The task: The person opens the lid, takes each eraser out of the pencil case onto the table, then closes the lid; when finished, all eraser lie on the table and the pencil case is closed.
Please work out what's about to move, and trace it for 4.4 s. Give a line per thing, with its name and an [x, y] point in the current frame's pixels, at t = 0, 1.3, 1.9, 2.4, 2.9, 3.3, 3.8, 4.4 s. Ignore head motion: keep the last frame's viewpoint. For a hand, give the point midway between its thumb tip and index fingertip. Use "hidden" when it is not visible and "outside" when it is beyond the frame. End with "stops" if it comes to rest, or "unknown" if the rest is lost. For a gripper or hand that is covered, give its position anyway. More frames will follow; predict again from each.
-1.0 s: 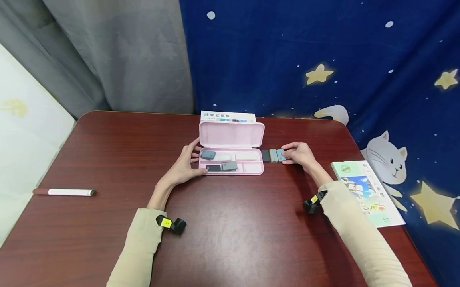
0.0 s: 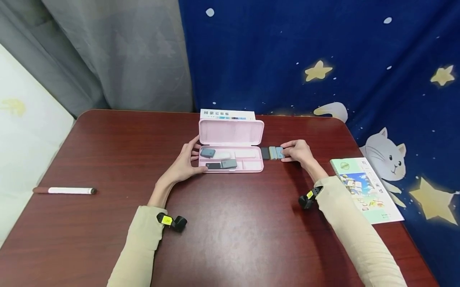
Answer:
right hand: [277, 150] [277, 144] [236, 153] [221, 161] [219, 164] [220, 164] [222, 162] [224, 156]

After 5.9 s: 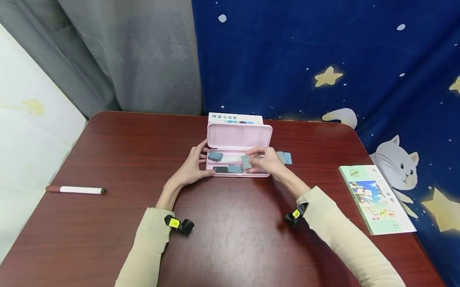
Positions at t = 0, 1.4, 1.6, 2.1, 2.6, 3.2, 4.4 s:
grey eraser: [246, 162] [272, 157] [278, 156] [293, 157] stops
right hand: [243, 158] [270, 152] [277, 152] [291, 152] stops

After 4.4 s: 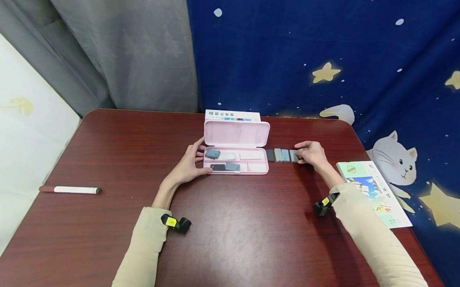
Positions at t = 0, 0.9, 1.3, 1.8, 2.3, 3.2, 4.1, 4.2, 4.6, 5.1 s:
long white eraser: [250, 155] [250, 155] [250, 155] [245, 156] [245, 156] [249, 153] [268, 155] [270, 156] [274, 166] [272, 173]
right hand: [292, 150] [253, 148] [242, 151] [240, 154] [241, 154] [242, 146] [262, 146] [266, 148] [271, 157] [269, 165]

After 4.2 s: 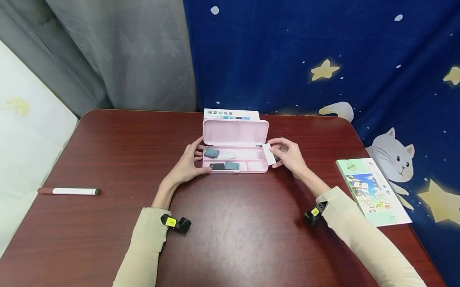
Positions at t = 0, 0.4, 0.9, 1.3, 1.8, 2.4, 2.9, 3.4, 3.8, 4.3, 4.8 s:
long white eraser: [269, 154] [273, 163] [271, 170] stops
right hand: [265, 146] [271, 156] [269, 164] [269, 164] [269, 164] [270, 164] [271, 163] [254, 156] [233, 157] [226, 164] [225, 165]

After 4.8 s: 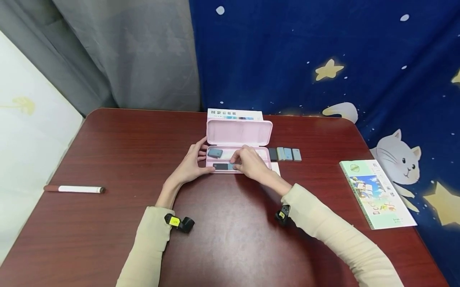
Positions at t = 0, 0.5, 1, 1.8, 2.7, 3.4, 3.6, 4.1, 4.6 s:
blue-grey eraser: [232, 167] [232, 166] [232, 166] [237, 161] [250, 160] [266, 162] [273, 163] [283, 166] [286, 169]
right hand: [228, 165] [227, 165] [226, 165] [231, 157] [246, 155] [264, 157] [270, 159] [281, 162] [283, 165]

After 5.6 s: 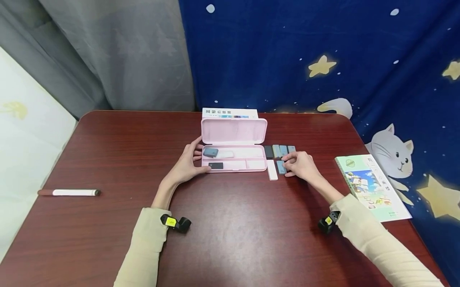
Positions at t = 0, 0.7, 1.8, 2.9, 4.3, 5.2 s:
blue-grey eraser: [211, 151] [211, 151] [211, 151] [211, 151] [210, 152] [229, 149]
right hand: [279, 163] [280, 163] [262, 157] [215, 150] [207, 149] [226, 147]

